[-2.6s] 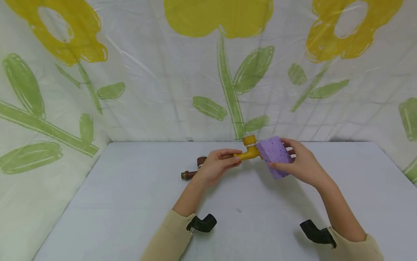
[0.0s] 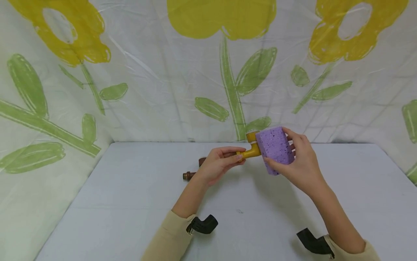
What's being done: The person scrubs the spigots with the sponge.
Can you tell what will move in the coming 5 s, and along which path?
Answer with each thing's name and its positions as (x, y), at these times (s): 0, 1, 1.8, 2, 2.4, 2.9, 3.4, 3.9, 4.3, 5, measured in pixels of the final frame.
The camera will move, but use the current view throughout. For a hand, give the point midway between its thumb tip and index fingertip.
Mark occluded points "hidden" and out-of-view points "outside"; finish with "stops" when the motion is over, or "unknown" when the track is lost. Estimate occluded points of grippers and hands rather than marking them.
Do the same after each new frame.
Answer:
yellow spigot: (253, 150) (249, 147) (251, 136) (251, 135) (249, 137) (241, 148) (241, 150) (241, 149) (240, 149) (239, 153)
purple sponge: (274, 150) (268, 155) (262, 159) (261, 159) (260, 162) (259, 168) (258, 169) (256, 170) (258, 171) (262, 170)
left hand: (241, 154) (239, 151) (239, 153) (239, 152) (237, 147) (235, 142) (232, 139) (232, 139) (232, 140) (232, 143)
right hand: (272, 145) (265, 150) (258, 154) (258, 154) (257, 157) (255, 164) stops

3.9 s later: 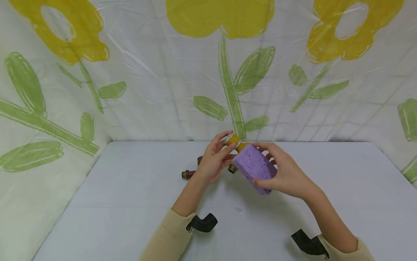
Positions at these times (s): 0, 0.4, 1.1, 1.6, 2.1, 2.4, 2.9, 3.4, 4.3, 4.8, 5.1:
yellow spigot: (240, 147) (239, 148) (238, 152) (233, 155) (239, 155) (241, 155) stops
purple sponge: (255, 168) (256, 169) (260, 168) (260, 166) (273, 155) (277, 154) (275, 155) (277, 154) (280, 150) (280, 149) (273, 152)
right hand: (250, 164) (251, 164) (254, 163) (255, 162) (270, 150) (274, 144) (271, 143) (272, 142) (272, 145) (271, 145) (264, 148)

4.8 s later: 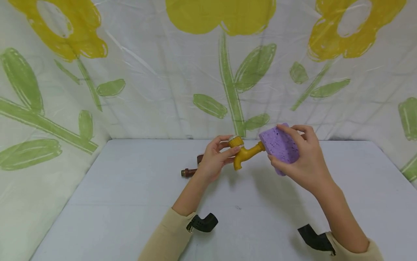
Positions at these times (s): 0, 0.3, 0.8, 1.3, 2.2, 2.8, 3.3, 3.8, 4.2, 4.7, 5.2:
yellow spigot: (244, 154) (243, 152) (243, 151) (236, 151) (239, 151) (240, 151) (241, 151) (242, 148) (245, 151) (241, 145) (239, 149)
purple sponge: (280, 148) (273, 151) (268, 151) (259, 160) (260, 158) (259, 158) (261, 159) (261, 160) (265, 157) (261, 161) (261, 160)
right hand: (271, 144) (265, 147) (260, 149) (250, 158) (253, 154) (252, 155) (252, 156) (253, 155) (257, 152) (253, 157) (254, 158)

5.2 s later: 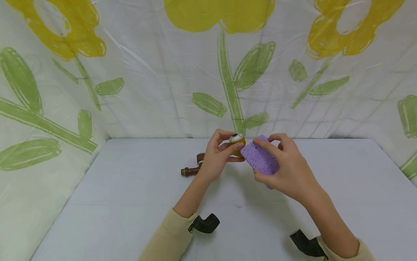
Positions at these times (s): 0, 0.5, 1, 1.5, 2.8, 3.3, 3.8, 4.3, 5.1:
purple sponge: (261, 159) (265, 158) (266, 156) (267, 159) (268, 153) (266, 149) (265, 150) (265, 153) (254, 161)
left hand: (235, 141) (234, 142) (232, 142) (231, 141) (232, 140) (235, 139) (234, 139) (234, 138) (224, 133)
right hand: (253, 157) (256, 158) (257, 157) (259, 149) (265, 141) (265, 140) (264, 142) (264, 142) (253, 153)

